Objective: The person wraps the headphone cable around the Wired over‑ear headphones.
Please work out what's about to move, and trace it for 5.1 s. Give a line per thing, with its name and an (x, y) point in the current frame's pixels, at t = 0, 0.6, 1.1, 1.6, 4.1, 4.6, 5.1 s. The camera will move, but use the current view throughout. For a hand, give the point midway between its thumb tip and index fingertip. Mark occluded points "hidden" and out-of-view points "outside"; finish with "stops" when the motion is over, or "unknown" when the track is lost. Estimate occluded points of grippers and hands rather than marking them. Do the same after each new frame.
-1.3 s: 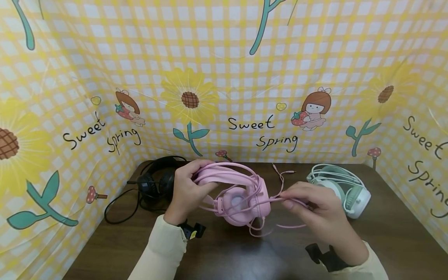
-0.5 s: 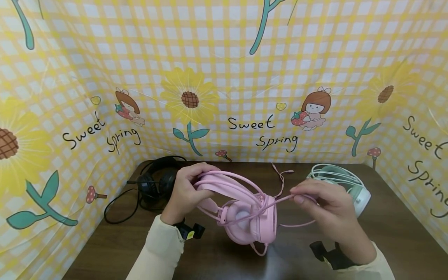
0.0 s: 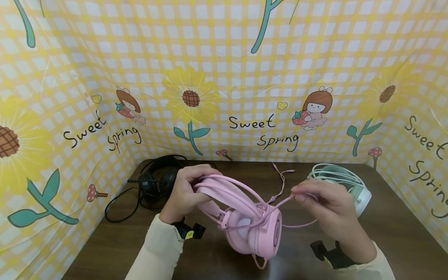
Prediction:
pink wired over-ear headphones: (241, 213) (245, 223) (245, 228) (245, 231) (261, 186) (257, 180) (250, 174)
left hand: (211, 183) (208, 185) (209, 190) (206, 190) (203, 164) (197, 162) (191, 159)
right hand: (286, 195) (284, 190) (280, 189) (277, 190) unknown

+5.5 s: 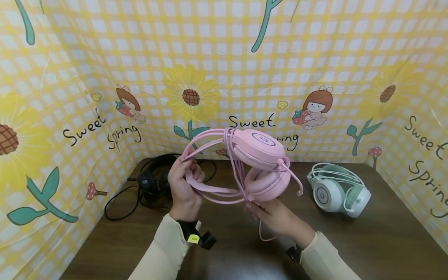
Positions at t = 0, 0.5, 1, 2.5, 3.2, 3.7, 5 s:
pink wired over-ear headphones: (244, 166) (237, 162) (228, 159) (225, 169) (231, 185) (234, 191) (240, 210)
left hand: (185, 157) (182, 154) (179, 153) (189, 153) (204, 162) (209, 166) (215, 182)
right hand: (240, 207) (241, 212) (236, 213) (247, 213) (254, 211) (256, 208) (272, 199)

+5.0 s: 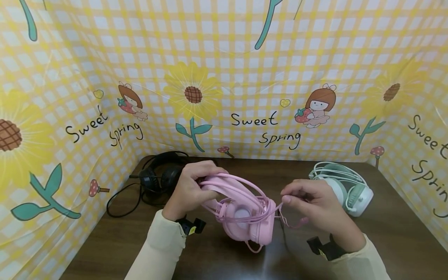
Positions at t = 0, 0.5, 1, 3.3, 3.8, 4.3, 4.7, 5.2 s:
pink wired over-ear headphones: (242, 208) (246, 218) (250, 226) (271, 200) (266, 188) (255, 171) (246, 165) (235, 158)
left hand: (217, 180) (214, 183) (218, 185) (214, 167) (210, 163) (200, 159) (192, 155) (184, 151)

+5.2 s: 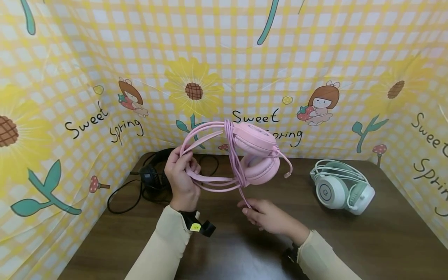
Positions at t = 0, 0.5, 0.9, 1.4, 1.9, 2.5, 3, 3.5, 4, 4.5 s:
pink wired over-ear headphones: (236, 156) (228, 153) (227, 156) (228, 158) (231, 162) (236, 171) (239, 179) (242, 188) (242, 193) (242, 198)
left hand: (184, 148) (182, 146) (186, 146) (189, 146) (196, 148) (206, 153) (216, 157) (223, 164) (228, 167) (231, 170)
right hand: (233, 208) (233, 212) (234, 211) (234, 211) (235, 207) (238, 204) (244, 204) (247, 206) (248, 205) (249, 201)

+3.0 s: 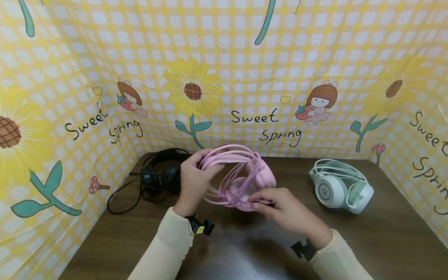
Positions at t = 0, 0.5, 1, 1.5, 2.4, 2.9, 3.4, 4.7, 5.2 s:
pink wired over-ear headphones: (238, 178) (241, 187) (240, 193) (241, 197) (241, 200) (242, 202) (242, 203) (236, 206) (237, 205)
left hand: (214, 157) (221, 163) (227, 167) (230, 170) (228, 171) (228, 173) (225, 171) (218, 165) (221, 166)
right hand: (243, 203) (245, 205) (247, 204) (248, 201) (246, 194) (250, 192) (251, 180) (247, 185) (248, 184)

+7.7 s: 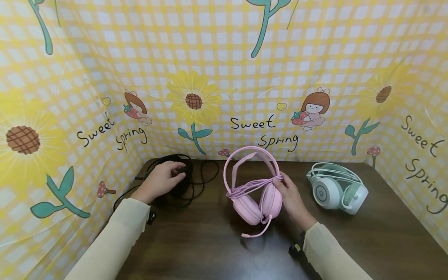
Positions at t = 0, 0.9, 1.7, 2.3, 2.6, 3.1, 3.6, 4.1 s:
pink wired over-ear headphones: (254, 188) (257, 181) (259, 182) (261, 183) stops
left hand: (180, 169) (154, 164) (149, 163) (151, 168) (151, 169) (148, 175) (148, 171) (149, 170)

